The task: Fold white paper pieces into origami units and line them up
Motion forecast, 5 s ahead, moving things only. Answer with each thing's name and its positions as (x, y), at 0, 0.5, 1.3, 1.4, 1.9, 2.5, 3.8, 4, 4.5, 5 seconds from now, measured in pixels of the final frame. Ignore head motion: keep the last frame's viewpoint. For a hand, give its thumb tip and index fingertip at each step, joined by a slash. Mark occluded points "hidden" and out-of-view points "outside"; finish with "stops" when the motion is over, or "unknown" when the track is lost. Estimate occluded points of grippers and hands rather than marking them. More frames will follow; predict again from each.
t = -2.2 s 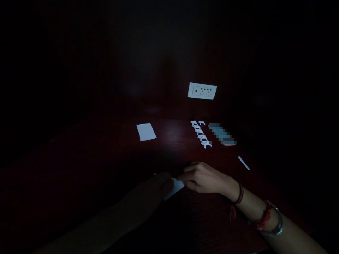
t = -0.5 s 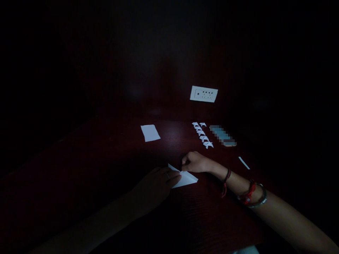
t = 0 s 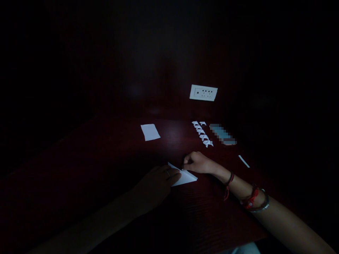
folded white paper: (182, 177) (183, 177) (183, 177) (183, 177) (182, 175) (179, 173) (184, 177) (177, 162) (177, 162) (175, 181)
narrow white paper strip: hidden hidden (185, 169) (185, 169) (187, 167) (186, 167) (214, 160) (235, 155) (243, 157) (242, 160)
left hand: (168, 185)/(182, 176) (168, 186)/(184, 177) (169, 186)/(184, 175) (169, 186)/(184, 175) (168, 185)/(183, 176) (169, 185)/(182, 176) (172, 181)/(191, 171) (198, 173)/(214, 166) (238, 164)/(240, 159) (171, 181)/(181, 171)
right hand: (184, 168)/(185, 169) (186, 169)/(187, 171) (188, 172)/(191, 175) (190, 172)/(191, 175) (191, 172)/(193, 175) (192, 171)/(193, 174) (217, 164)/(218, 165) (239, 161)/(239, 162) (247, 162)/(248, 160) (191, 166)/(190, 162)

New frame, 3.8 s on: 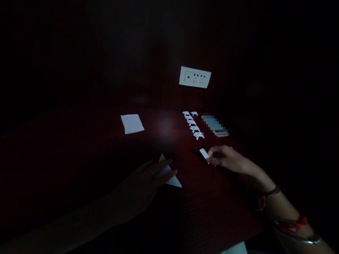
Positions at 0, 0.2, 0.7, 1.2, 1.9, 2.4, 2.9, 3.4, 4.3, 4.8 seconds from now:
folded white paper: (169, 175) (162, 159) (162, 159) (158, 180) (145, 169) (150, 162) (158, 156) (161, 173) (157, 176) (156, 166)
narrow white paper strip: (204, 155) (228, 147) (235, 149) (235, 153) stops
left hand: (153, 182)/(176, 170) (186, 170)/(204, 162) (231, 158)/(233, 152) (150, 184)/(163, 170) (135, 185)/(146, 166) (137, 170)/(149, 160) (142, 165)/(148, 150) (149, 166)/(156, 158) (149, 162)/(151, 164) (144, 159)/(145, 161)
right hand: (208, 159)/(209, 160) (232, 154)/(232, 156) (240, 155)/(241, 153) (176, 163)/(176, 158) (159, 167)/(155, 167) (158, 162)/(155, 164) (168, 155)/(163, 151) (174, 160)/(166, 160) (157, 164)/(154, 166) (185, 148)/(183, 149)

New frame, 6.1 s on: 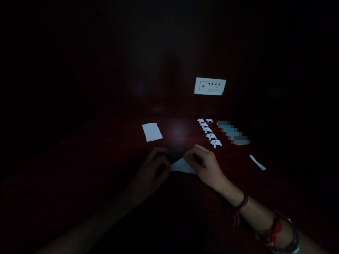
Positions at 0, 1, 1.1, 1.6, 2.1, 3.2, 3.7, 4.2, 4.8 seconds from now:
folded white paper: (183, 167) (185, 182) (183, 181) (180, 173) (182, 170) (178, 175) (181, 177) stops
left hand: (167, 166)/(170, 168) (171, 179)/(180, 175) (171, 179)/(178, 175) (170, 177)/(179, 167) (166, 174)/(176, 170) (171, 185)/(175, 172) (171, 190)/(180, 180) (165, 189)/(181, 184) (171, 193)/(183, 184)
right hand: (188, 157)/(186, 160) (186, 178)/(180, 165) (186, 183)/(178, 168) (188, 178)/(181, 171) (198, 163)/(189, 162) (189, 179)/(182, 177) (191, 174)/(187, 166) (190, 179)/(188, 178) (184, 174)/(184, 172)

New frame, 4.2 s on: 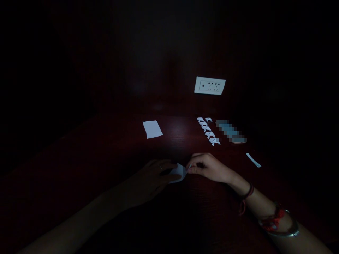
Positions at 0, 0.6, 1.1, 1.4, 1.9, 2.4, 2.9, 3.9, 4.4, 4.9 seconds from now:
left hand: (165, 181)/(180, 177) (170, 185)/(181, 177) (170, 190)/(183, 181) (171, 191)/(185, 178) (169, 188)/(183, 177) (161, 190)/(177, 180) (159, 190)/(178, 181) (168, 194)/(182, 181) (177, 197)/(186, 181) (168, 196)/(181, 186)
right hand: (189, 172)/(187, 172) (183, 168)/(183, 166) (182, 166)/(183, 167) (182, 165)/(183, 167) (183, 167)/(181, 169) (190, 177)/(179, 182) (194, 177)/(185, 180) (188, 179)/(183, 181) (188, 162)/(184, 154) (191, 162)/(187, 153)

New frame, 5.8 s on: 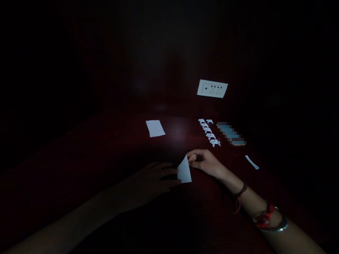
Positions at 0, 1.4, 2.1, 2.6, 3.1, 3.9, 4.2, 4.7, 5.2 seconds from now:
left hand: (167, 190)/(181, 183) (169, 187)/(182, 178) (170, 187)/(183, 179) (170, 188)/(182, 179) (170, 187)/(182, 178) (169, 185)/(181, 178) (173, 182)/(185, 176) (173, 171)/(178, 172) (174, 171)/(181, 171)
right hand: (188, 163)/(184, 158) (192, 173)/(183, 177) (195, 177)/(185, 178) (196, 174)/(185, 176) (191, 173)/(183, 174) (193, 169)/(187, 168) (185, 176)/(184, 170) (183, 173)/(183, 173) (183, 171)/(180, 173)

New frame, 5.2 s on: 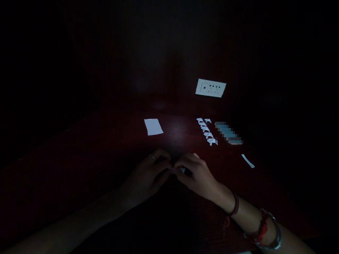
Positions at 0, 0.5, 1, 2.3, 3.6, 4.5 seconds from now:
folded white paper: (179, 171) (174, 175) (174, 165) (170, 170) (177, 170) (174, 171)
left hand: (169, 170)/(175, 170) (163, 172)/(167, 176) (165, 164)/(167, 167) (165, 162)/(165, 167) (166, 177)/(175, 177) (163, 172)/(169, 165)
right hand: (178, 171)/(175, 172) (187, 170)/(186, 172) (182, 166)/(181, 166) (181, 171)/(178, 169) (181, 173)/(175, 165) (181, 180)/(176, 172)

